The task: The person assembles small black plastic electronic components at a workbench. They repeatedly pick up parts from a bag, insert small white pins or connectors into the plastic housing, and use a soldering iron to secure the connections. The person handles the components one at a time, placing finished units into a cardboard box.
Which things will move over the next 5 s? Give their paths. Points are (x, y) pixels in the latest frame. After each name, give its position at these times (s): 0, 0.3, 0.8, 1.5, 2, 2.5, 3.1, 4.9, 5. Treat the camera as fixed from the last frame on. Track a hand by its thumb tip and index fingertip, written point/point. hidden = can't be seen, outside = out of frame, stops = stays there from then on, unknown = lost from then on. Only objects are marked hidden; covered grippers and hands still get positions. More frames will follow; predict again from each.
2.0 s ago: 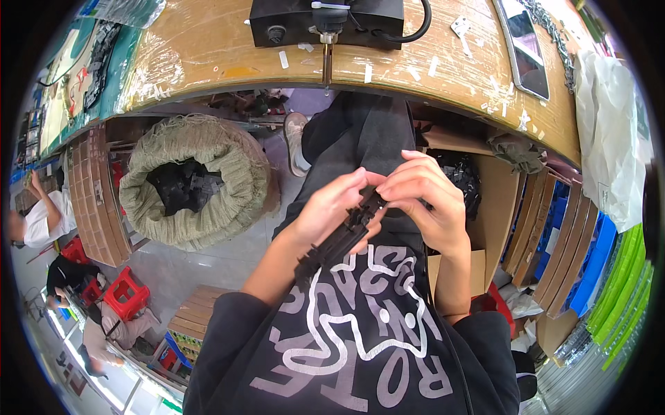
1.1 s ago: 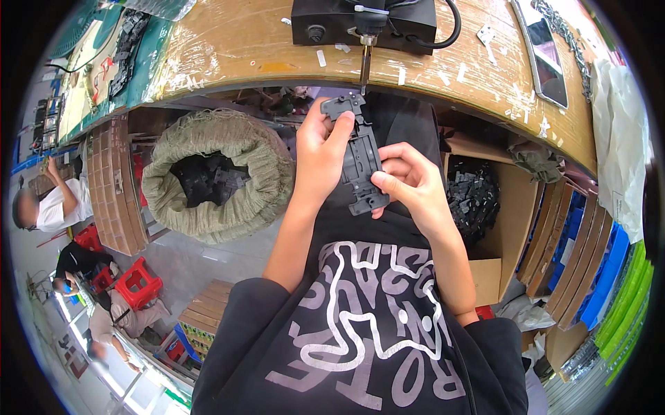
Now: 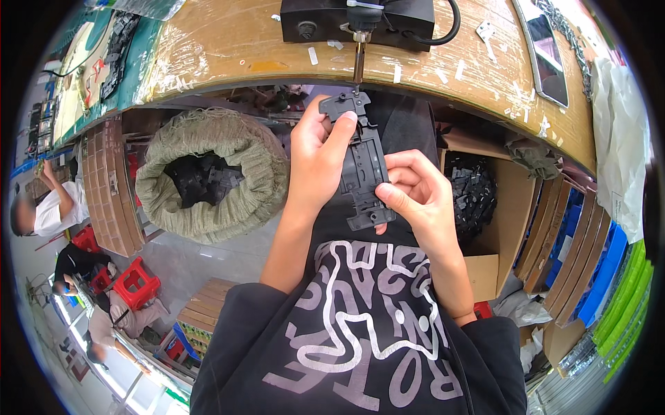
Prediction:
black plastic housing: (359, 161) (360, 164) (359, 159) (360, 154) (360, 154) (359, 154) (399, 156) hidden hidden
black plastic housing: hidden hidden hidden hidden hidden hidden hidden (262, 173) (275, 182)
left hand: (353, 115)/(353, 109) (352, 117)/(353, 111) (351, 113)/(351, 108) (350, 108)/(351, 99) (349, 105)/(350, 98) (348, 105)/(349, 96) (317, 120)/(319, 117) (239, 173)/(237, 159) (247, 174)/(249, 158)
right hand: (380, 188)/(380, 167) (380, 191)/(380, 170) (378, 186)/(378, 166) (378, 181)/(380, 161) (381, 178)/(381, 158) (381, 178)/(380, 159) (410, 164)/(416, 154) (573, 88)/(570, 75) (572, 86)/(569, 72)

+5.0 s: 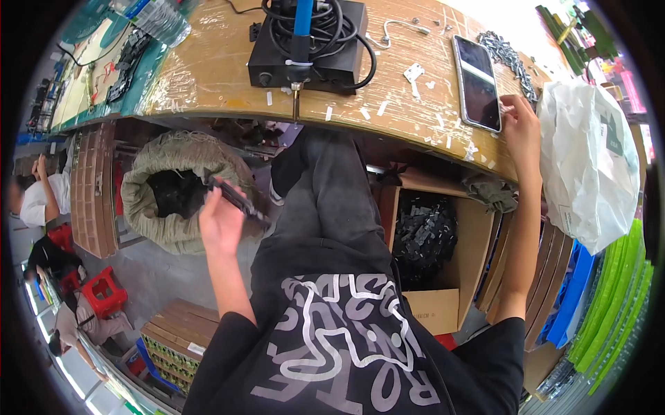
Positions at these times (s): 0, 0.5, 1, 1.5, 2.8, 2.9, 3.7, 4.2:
black plastic housing: (237, 200) (289, 230) (304, 227) (287, 199) (293, 220) (293, 220) (295, 246) (301, 187)
left hand: (215, 190)/(218, 177) (278, 203)/(311, 195) (299, 205)/(337, 199) (273, 186)/(288, 166) (306, 229)/(295, 210) (305, 233)/(295, 211) (297, 209)/(331, 208) (303, 162)/(303, 147)
right hand: (513, 113)/(508, 100) (516, 111)/(514, 103) (520, 125)/(524, 124) (344, 214)/(352, 207) (343, 214)/(351, 215) (342, 215)/(351, 214) (336, 206)/(339, 203) (319, 213)/(320, 190)

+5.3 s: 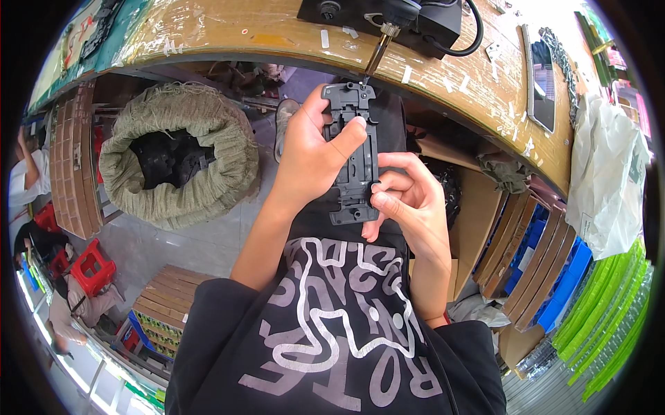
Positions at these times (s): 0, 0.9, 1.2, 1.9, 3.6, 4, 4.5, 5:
left hand: (365, 122)/(359, 104) (363, 120)/(357, 102) (359, 114)/(356, 97) (365, 115)/(359, 95) (178, 154)/(155, 154) (150, 137)/(149, 150) (125, 152)/(125, 159) (196, 132)/(188, 110)

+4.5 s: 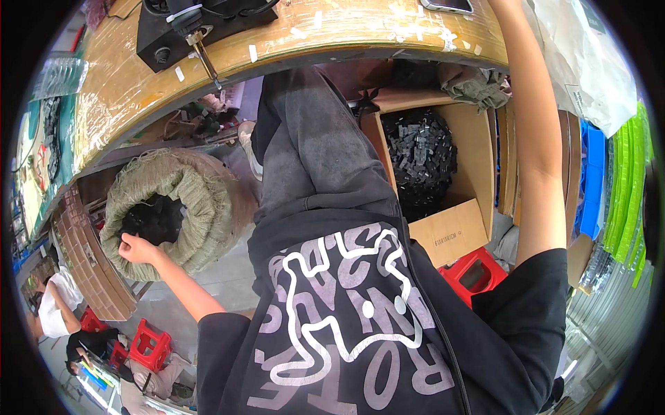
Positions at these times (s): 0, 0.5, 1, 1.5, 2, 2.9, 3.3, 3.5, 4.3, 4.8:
black plastic housing: hidden (177, 208) (290, 214) (279, 194) (276, 174) (252, 181) (260, 192) (262, 196) (271, 176) (255, 149)
small silver metal clip: hidden hidden (340, 157) (333, 146) (327, 150) (316, 159) (314, 157) hidden hidden hidden
left hand: (123, 232)/(126, 238) (148, 193)/(139, 180) (290, 170)/(323, 155) (256, 159)/(303, 150) (248, 156)/(284, 132) (294, 179)/(268, 161) (301, 181)/(275, 169) (302, 188)/(274, 173) (257, 140)/(256, 131) (232, 107)/(231, 99)
right hand: outside outside (345, 158)/(343, 145) (336, 153)/(349, 145) (334, 154)/(329, 143) (323, 167)/(325, 155) (321, 164)/(325, 151) (321, 163)/(319, 150) (308, 165)/(301, 139) (289, 179)/(284, 151)

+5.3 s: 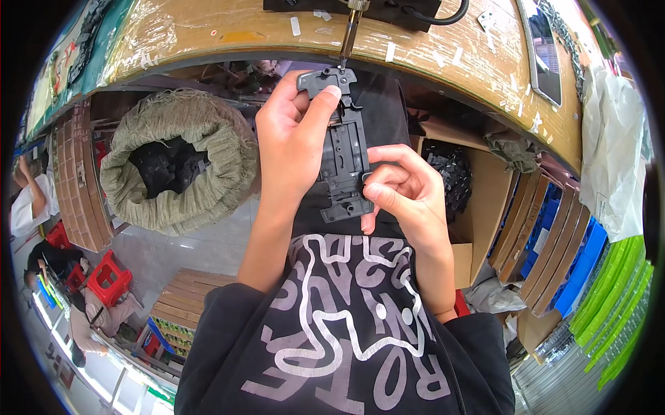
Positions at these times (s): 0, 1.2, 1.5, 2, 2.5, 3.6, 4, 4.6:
black plastic housing: (342, 145) (342, 137) (343, 137) (343, 140) (346, 143) (340, 133) (440, 146) hidden
left hand: (333, 89)/(333, 75) (332, 81)/(332, 70) (332, 80)/(332, 67) (334, 83)/(334, 72) (334, 86)/(335, 76) (334, 75)/(334, 69) (229, 123)/(227, 120) (196, 161)/(188, 151)

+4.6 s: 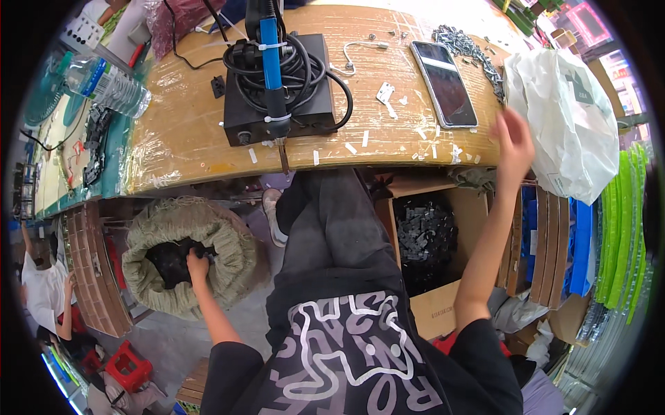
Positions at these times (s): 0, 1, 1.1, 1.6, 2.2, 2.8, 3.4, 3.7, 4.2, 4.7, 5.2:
black plastic housing: hidden hidden (192, 251) (208, 231) (310, 232) (320, 289) (324, 291) (327, 290) (316, 252) (304, 230) (301, 231)
small silver metal clip: hidden hidden (489, 145) (410, 205) (358, 241) (343, 257) (347, 262) hidden hidden hidden hidden
left hand: (203, 256)/(195, 247) (199, 253)/(189, 254) (194, 251)/(184, 255) (173, 235)/(177, 242) (271, 231)/(273, 219) (335, 256)/(348, 273) (344, 263)/(353, 277) (342, 262)/(352, 271) (311, 224)/(312, 217) (291, 193)/(288, 180) (288, 193)/(289, 181)
right hand: (501, 120)/(504, 111) (504, 115)/(502, 101) (491, 155)/(490, 140) (409, 210)/(414, 204) (358, 244)/(363, 239) (347, 262)/(354, 252) (352, 261)/(358, 253) (352, 264)/(352, 255) (337, 235)/(333, 212) (324, 255)/(320, 230) (320, 254)/(319, 230)

